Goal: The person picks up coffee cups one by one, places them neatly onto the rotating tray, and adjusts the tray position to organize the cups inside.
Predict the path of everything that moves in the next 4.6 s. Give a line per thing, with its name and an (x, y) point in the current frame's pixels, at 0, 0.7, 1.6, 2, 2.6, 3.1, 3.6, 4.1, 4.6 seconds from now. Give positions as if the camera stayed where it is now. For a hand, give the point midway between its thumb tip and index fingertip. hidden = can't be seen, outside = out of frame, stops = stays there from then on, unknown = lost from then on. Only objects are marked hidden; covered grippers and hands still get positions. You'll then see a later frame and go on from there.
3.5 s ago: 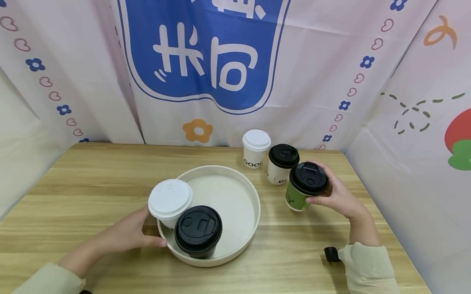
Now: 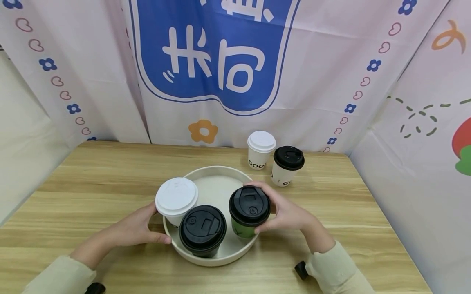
right hand: (243, 206) (240, 212) (248, 206) (262, 197) (300, 172) (309, 161) (298, 162) (292, 161) (285, 159)

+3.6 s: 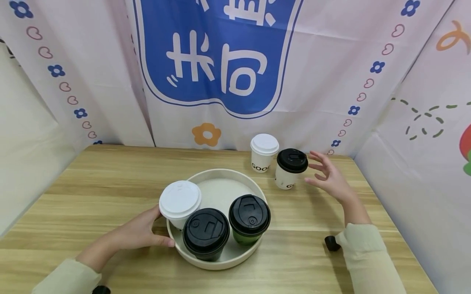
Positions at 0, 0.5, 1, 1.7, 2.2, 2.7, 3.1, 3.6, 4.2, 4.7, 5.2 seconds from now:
white cup with black lid: (290, 168) (290, 168) (290, 168) (290, 169) (292, 171) (297, 175) (301, 177) stops
right hand: (301, 164) (295, 163) (289, 162) (286, 162) (288, 164) (292, 168) (296, 171) stops

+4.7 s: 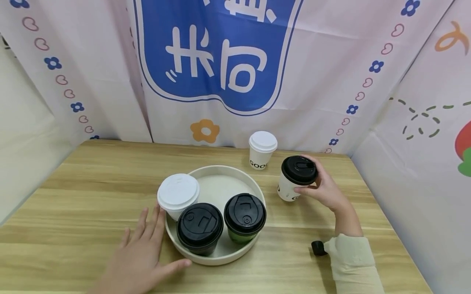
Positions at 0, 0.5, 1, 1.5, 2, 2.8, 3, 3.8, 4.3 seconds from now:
green cup with black lid: (244, 218) (244, 218) (238, 223) (233, 226) (226, 229) (223, 228) (223, 228) (223, 228) (218, 229)
white cup with white lid: (179, 196) (179, 196) (181, 189) (185, 184) (190, 179) (191, 177) stops
dark cup with black lid: (201, 229) (201, 229) (193, 225) (189, 221) (185, 215) (183, 213) (183, 213) (183, 213) (181, 209)
left hand: (170, 231) (172, 229) (170, 222) (168, 215) (168, 207) (165, 211) (168, 218) (182, 227) (181, 226)

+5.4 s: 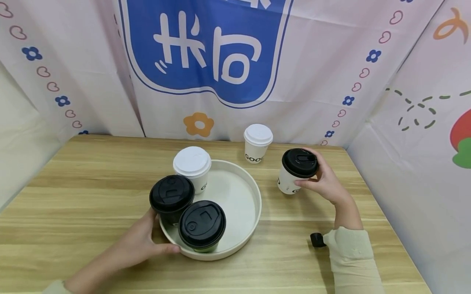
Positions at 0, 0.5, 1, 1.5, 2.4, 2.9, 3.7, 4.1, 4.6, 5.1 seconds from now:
white cup with black lid: (296, 171) (297, 171) (295, 170) (289, 169) (274, 171) (265, 176) (249, 188) (246, 195) (243, 203) (241, 208)

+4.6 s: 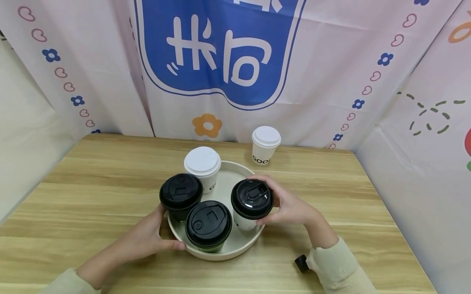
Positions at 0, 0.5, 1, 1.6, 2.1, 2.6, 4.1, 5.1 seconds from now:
right hand: (246, 199) (245, 204) (244, 207) (246, 205) (275, 183) (296, 154) (263, 140) (262, 142)

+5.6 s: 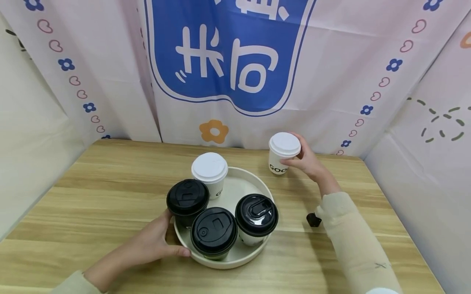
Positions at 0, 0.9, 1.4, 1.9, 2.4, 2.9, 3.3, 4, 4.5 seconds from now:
green cup with black lid: (214, 234) (214, 234) (212, 232) (208, 231) (205, 230) (205, 229) (205, 229) (200, 227) (195, 222)
white cup with black lid: (255, 220) (255, 220) (254, 221) (251, 224) (249, 226) (249, 225) (249, 225) (244, 228) (237, 231)
white cup with white lid: (283, 153) (299, 167) (303, 176) stops
white cup with white lid: (210, 175) (210, 175) (213, 174) (216, 174) (219, 174) (219, 173) (219, 173) (224, 173) (229, 172)
dark cup with black lid: (188, 203) (188, 203) (188, 200) (190, 196) (190, 193) (190, 193) (190, 193) (193, 188) (196, 183)
left hand: (183, 224) (184, 223) (181, 220) (180, 216) (178, 213) (184, 230) (188, 232) (190, 225) (184, 220)
right hand: (279, 147) (296, 161) (299, 171) stops

